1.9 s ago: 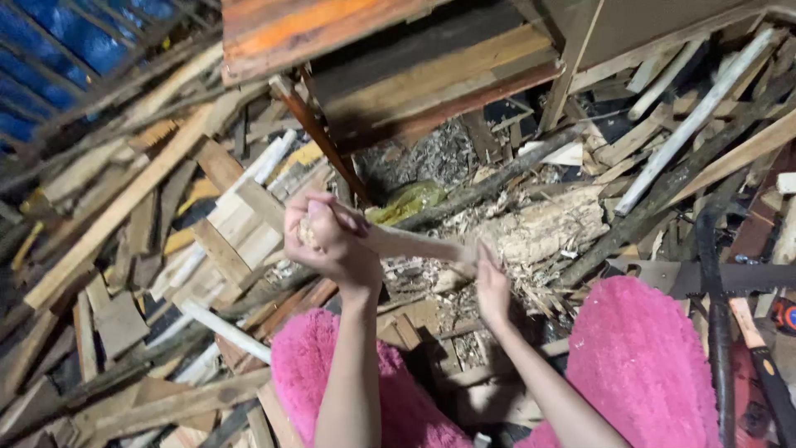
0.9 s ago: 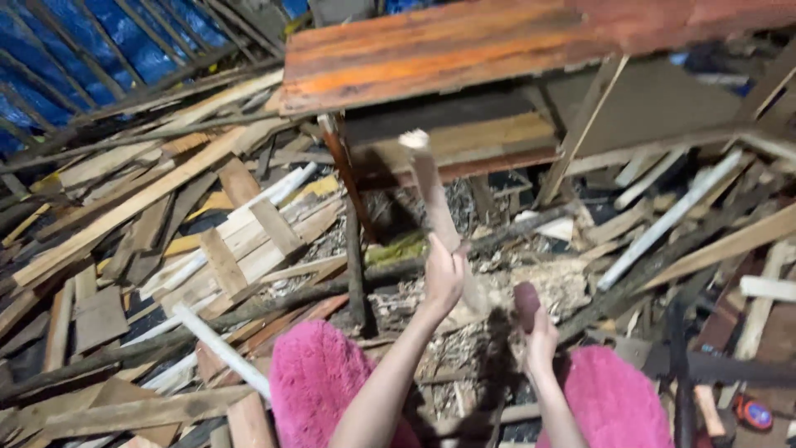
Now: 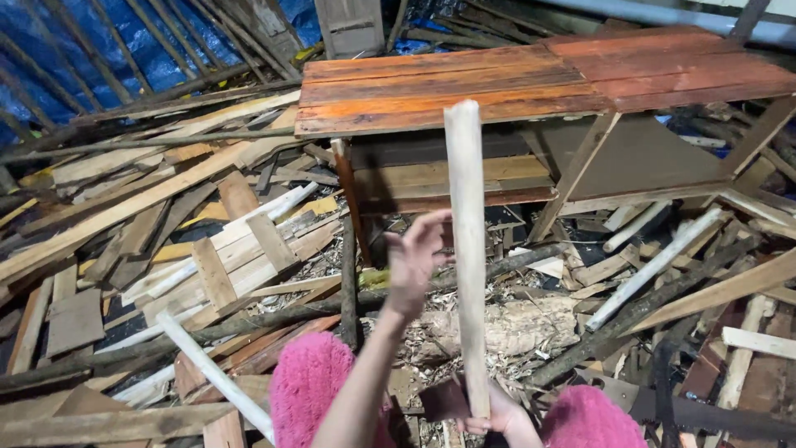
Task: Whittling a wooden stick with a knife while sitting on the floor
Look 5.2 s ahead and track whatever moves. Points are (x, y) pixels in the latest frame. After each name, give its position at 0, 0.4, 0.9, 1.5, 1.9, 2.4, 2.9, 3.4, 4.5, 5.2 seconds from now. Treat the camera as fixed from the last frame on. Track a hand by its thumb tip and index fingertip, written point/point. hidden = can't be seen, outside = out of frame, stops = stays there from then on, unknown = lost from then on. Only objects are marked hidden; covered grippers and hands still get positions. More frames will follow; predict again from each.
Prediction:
thick peeled wooden stick: (470, 261) (410, 307) (430, 287) (429, 284) (406, 283) (408, 287) (415, 284) (412, 283) (392, 276) (401, 285)
dark reddish sandpaper piece: (443, 399) (464, 391) (505, 352) (457, 291) (464, 294) (474, 299) (484, 304) (429, 296) (420, 280) (444, 324)
left hand: (391, 236)/(453, 211) (400, 243)/(401, 239) (447, 249)/(448, 241) (436, 265)/(450, 258) (416, 266)/(424, 272) (422, 269)/(431, 279) (389, 248)/(408, 252) (386, 256)/(404, 258) (361, 244)/(385, 250) (360, 235)/(384, 249)
right hand: (462, 377)/(447, 397) (466, 366)/(457, 374) (518, 338)/(518, 344) (446, 320)/(452, 293) (437, 309)/(430, 285) (449, 309)/(443, 280) (488, 330)/(473, 317) (423, 326)/(420, 294) (417, 299)/(419, 267) (451, 341)/(442, 319)

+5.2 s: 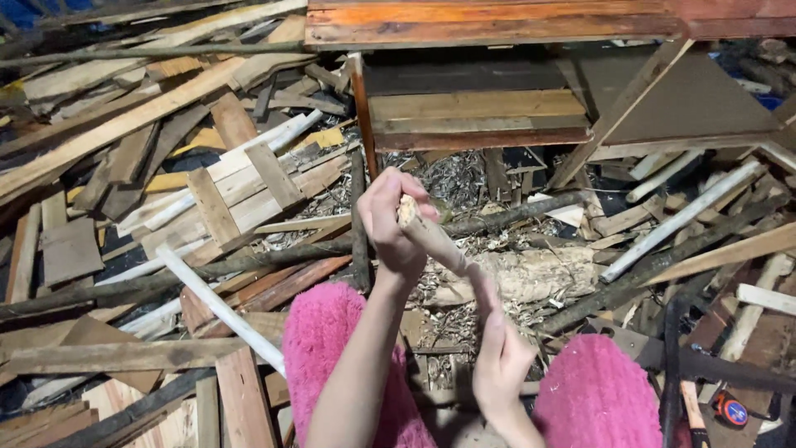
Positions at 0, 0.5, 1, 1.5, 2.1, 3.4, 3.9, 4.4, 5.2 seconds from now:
thick peeled wooden stick: (442, 246) (434, 244) (447, 244) (465, 255) (458, 244) (424, 214) (384, 241) (255, 278) (268, 276)
thin peeled whitish stick: (221, 309) (221, 309) (221, 309) (221, 309) (221, 309) (221, 309) (221, 309) (221, 309) (281, 232)
dark reddish sandpaper piece: (483, 289) (460, 248) (449, 319) (484, 253) (473, 226) (508, 302) (501, 309) (497, 312) (493, 319)
left hand: (394, 183)/(422, 202) (403, 198)/(431, 209) (406, 189)/(418, 199) (444, 208)/(467, 230) (441, 212)/(439, 182) (446, 192)/(403, 163) (406, 255)/(401, 255) (296, 291)/(266, 293) (302, 278)/(288, 265)
right hand: (490, 309)/(479, 282) (465, 271)/(462, 236) (467, 344)/(453, 312) (492, 252)/(463, 235) (477, 263)/(466, 227) (514, 300)/(506, 302) (518, 305)/(509, 308) (510, 307)/(501, 310) (504, 313)/(497, 313)

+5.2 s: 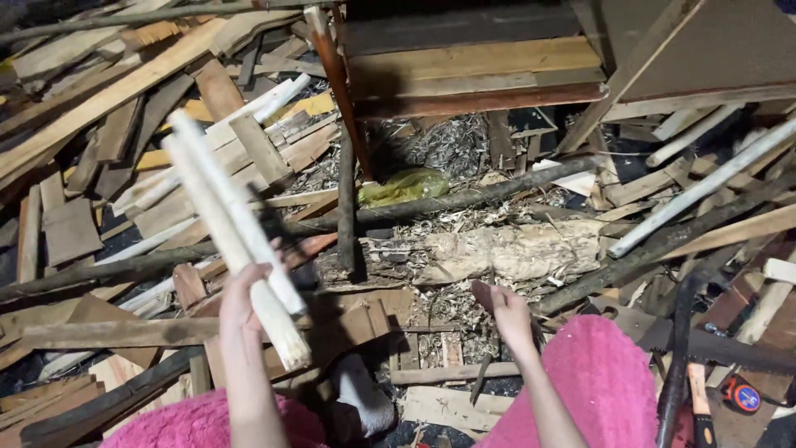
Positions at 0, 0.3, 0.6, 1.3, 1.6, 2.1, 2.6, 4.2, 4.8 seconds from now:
thick peeled wooden stick: (236, 255) (329, 290) (412, 322) (379, 233) (387, 213) (386, 211) (381, 202) (359, 266) (359, 266)
thin peeled whitish stick: (239, 212) (351, 246) (459, 261) (413, 219) (403, 221) (405, 215) (397, 205) (377, 261) (377, 261)
dark reddish sandpaper piece: (483, 295) (496, 294) (503, 288) (494, 287) (486, 286) (485, 280) (485, 283) (639, 320) hidden
dark bark-covered stick: (347, 199) (347, 199) (347, 199) (347, 199) (347, 199) (347, 199) (347, 199) (409, 235) (456, 221)
long curved billhook knife: (678, 355) (678, 355) (678, 355) (678, 355) (678, 355) (678, 355) (678, 355) (678, 355) (698, 438)
left hand: (270, 257)/(260, 242) (346, 274)/(358, 260) (443, 309)/(451, 298) (401, 255)/(389, 244) (403, 234)/(387, 223) (409, 269)/(377, 257) (411, 275)/(389, 240) (318, 169)/(300, 179) (493, 117)/(466, 99)
right hand: (493, 290)/(488, 289) (511, 289)/(503, 288) (518, 285)/(509, 284) (508, 284)/(497, 281) (502, 283)/(493, 281) (496, 278)/(484, 275) (500, 280)/(491, 277) (662, 337)/(698, 351) (682, 345)/(680, 355)

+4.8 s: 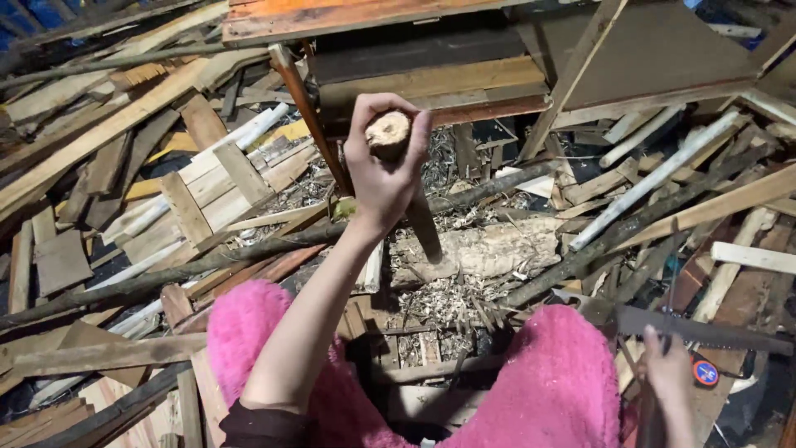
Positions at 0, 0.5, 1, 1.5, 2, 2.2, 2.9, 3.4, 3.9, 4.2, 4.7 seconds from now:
dark bark-covered stick: (414, 205) (388, 215) (335, 190) (349, 193) (349, 188) (349, 190) (345, 198) (340, 199) (331, 194) (339, 200) (341, 191)
long curved billhook knife: (649, 398) (448, 281) (381, 262) (398, 272) (416, 272) (428, 282) (443, 304) (372, 280) (334, 282) (381, 286) (400, 279)
left hand: (434, 119)/(412, 106) (392, 127)/(371, 117) (327, 130)/(307, 126) (339, 139)/(318, 131) (320, 129)/(304, 126) (318, 123)/(301, 121) (305, 125)/(292, 115) (332, 116)/(311, 111) (320, 120)/(296, 116) (315, 124)/(293, 121) (323, 121)/(299, 117)
right hand: (650, 332)/(650, 343) (477, 306)/(463, 287) (428, 295)/(428, 277) (433, 302)/(438, 285) (439, 301)/(442, 287) (443, 293)/(446, 290) (458, 299)/(454, 307) (434, 297)/(425, 290) (424, 300)/(422, 301) (435, 295)/(432, 306) (440, 306)/(440, 305)

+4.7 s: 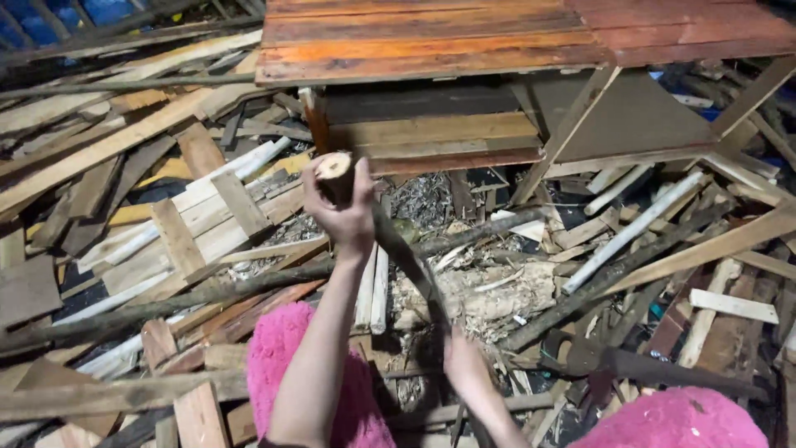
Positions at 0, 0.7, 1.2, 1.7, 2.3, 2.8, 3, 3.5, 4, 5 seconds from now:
dark bark-covered stick: (386, 236) (378, 227) (375, 232) (382, 238) (375, 239) (378, 225) (383, 233) (419, 231) (417, 222) (395, 208)
long curved billhook knife: (446, 326) (442, 319) (445, 323) (448, 323) (447, 335) (447, 322) (453, 334) (454, 319) (462, 321) (458, 316)
left hand: (369, 168)/(344, 162) (346, 158)/(326, 158) (350, 177)/(336, 162) (352, 178)/(341, 166) (343, 172)/(332, 163) (349, 162)/(333, 153) (354, 159)/(336, 155) (431, 186)/(431, 183) (418, 172)/(414, 166) (386, 160)/(396, 174)
right hand: (451, 346)/(450, 344) (445, 331)/(441, 334) (443, 330)/(437, 338) (449, 333)/(440, 341) (447, 342)/(445, 348) (448, 340)/(441, 347) (451, 339)/(445, 351) (455, 328)/(447, 333) (461, 332)/(456, 337) (454, 317)/(448, 328)

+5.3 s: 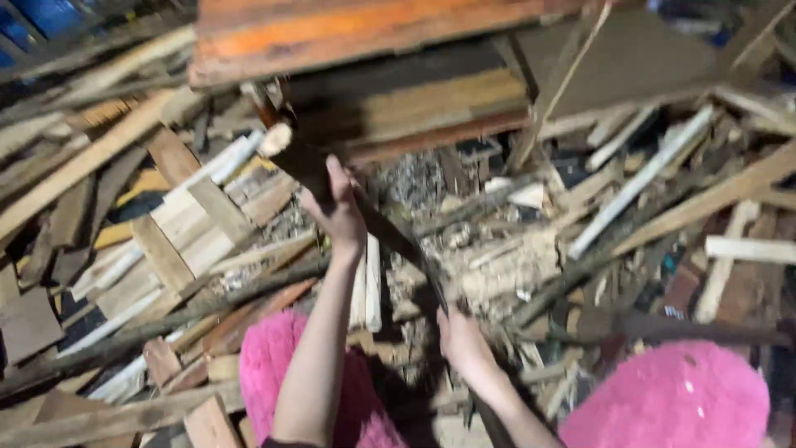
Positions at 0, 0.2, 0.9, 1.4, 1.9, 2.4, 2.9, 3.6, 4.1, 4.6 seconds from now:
long curved billhook knife: (444, 305) (452, 308) (451, 315) (448, 310) (451, 307) (462, 320) (453, 311) (461, 313) (452, 313) (449, 321)
left hand: (332, 168)/(349, 179) (330, 169)/(346, 191) (331, 173)/(351, 187) (327, 174)/(352, 195) (310, 176)/(336, 195) (312, 175)/(330, 185) (327, 190)/(335, 184) (329, 190)/(340, 189) (334, 190)/(334, 169) (344, 179)/(346, 175)

